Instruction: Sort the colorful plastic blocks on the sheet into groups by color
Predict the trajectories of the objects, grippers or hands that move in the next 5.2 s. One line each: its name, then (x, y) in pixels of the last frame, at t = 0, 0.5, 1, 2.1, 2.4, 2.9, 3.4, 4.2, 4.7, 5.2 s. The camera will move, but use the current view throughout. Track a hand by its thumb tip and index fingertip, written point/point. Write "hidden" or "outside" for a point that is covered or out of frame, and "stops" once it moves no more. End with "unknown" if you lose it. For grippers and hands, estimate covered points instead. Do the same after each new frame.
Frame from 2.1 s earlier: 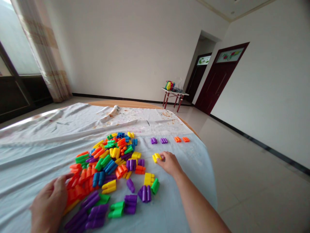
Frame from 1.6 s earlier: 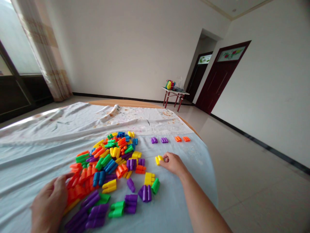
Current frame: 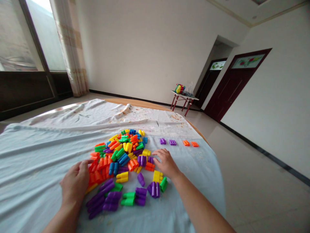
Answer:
yellow plastic block: (146, 153) (151, 151) hidden (177, 158) stops
purple plastic block: (140, 196) (140, 196) (140, 196) (140, 196) (140, 196) (140, 196) (141, 196) (152, 165) (148, 170) (148, 170)
right hand: (154, 159)/(151, 155) (154, 149)/(150, 149) (152, 152)/(153, 148) (180, 163)/(173, 153) (180, 162)/(174, 152) (157, 196)/(152, 180) (146, 199)/(145, 181) (153, 173)/(154, 168) (150, 179)/(147, 166) (151, 174)/(148, 167)

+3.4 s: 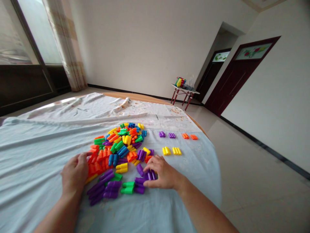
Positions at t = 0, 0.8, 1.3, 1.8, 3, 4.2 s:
purple plastic block: (139, 186) (151, 157) (147, 162) (146, 161) (162, 131) (163, 132)
left hand: (84, 155)/(91, 154) (84, 155)/(90, 154) (83, 155)/(89, 154) (83, 155)/(89, 154) (83, 155)/(89, 154) (119, 147)/(116, 147)
right hand: (144, 188)/(144, 172) (152, 164)/(152, 160) (148, 171)/(146, 158) (149, 166)/(146, 159) (163, 133)/(161, 131) (146, 167)/(146, 162)

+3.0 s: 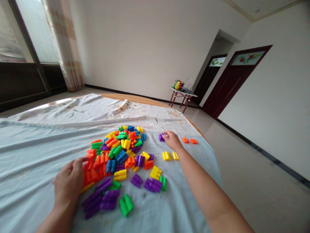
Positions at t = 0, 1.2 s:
left hand: (79, 160)/(86, 159) (118, 152)/(115, 151)
right hand: (164, 137)/(161, 135) (146, 173)/(146, 168)

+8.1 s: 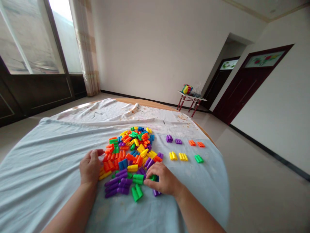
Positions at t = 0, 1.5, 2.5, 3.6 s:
left hand: (96, 152)/(103, 152) (141, 144)/(142, 146) (143, 146)/(141, 146) (102, 152)/(103, 153)
right hand: (144, 183)/(146, 183) (149, 169)/(147, 170) (155, 161)/(153, 159) (149, 150)/(150, 146)

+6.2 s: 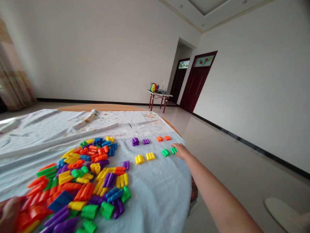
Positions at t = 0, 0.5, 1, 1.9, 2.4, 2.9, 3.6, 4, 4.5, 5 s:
purple plastic block: (109, 180) (109, 180) (109, 180) (111, 182) (117, 173) (116, 180) (137, 138) (135, 140) stops
right hand: (178, 152)/(171, 147) (178, 152)/(171, 147) (161, 150)/(156, 143) (115, 184)/(103, 181) (113, 183)/(115, 171) (119, 188)/(115, 178) (136, 141)/(139, 139) (135, 143)/(138, 140) (126, 165)/(120, 162) (114, 180)/(110, 175)

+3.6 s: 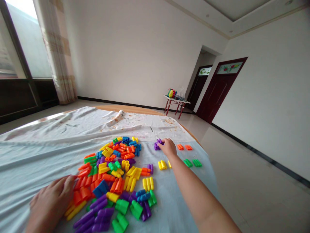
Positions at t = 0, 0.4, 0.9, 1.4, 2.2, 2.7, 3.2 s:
purple plastic block: (103, 219) (103, 219) (103, 219) (103, 219) (119, 188) (126, 173) (144, 162)
right hand: (159, 144)/(162, 142) (158, 146)/(160, 144) (151, 166)/(145, 162) (141, 179)/(137, 173) outside/(80, 225) (125, 184)/(126, 167) (142, 171)/(145, 160)

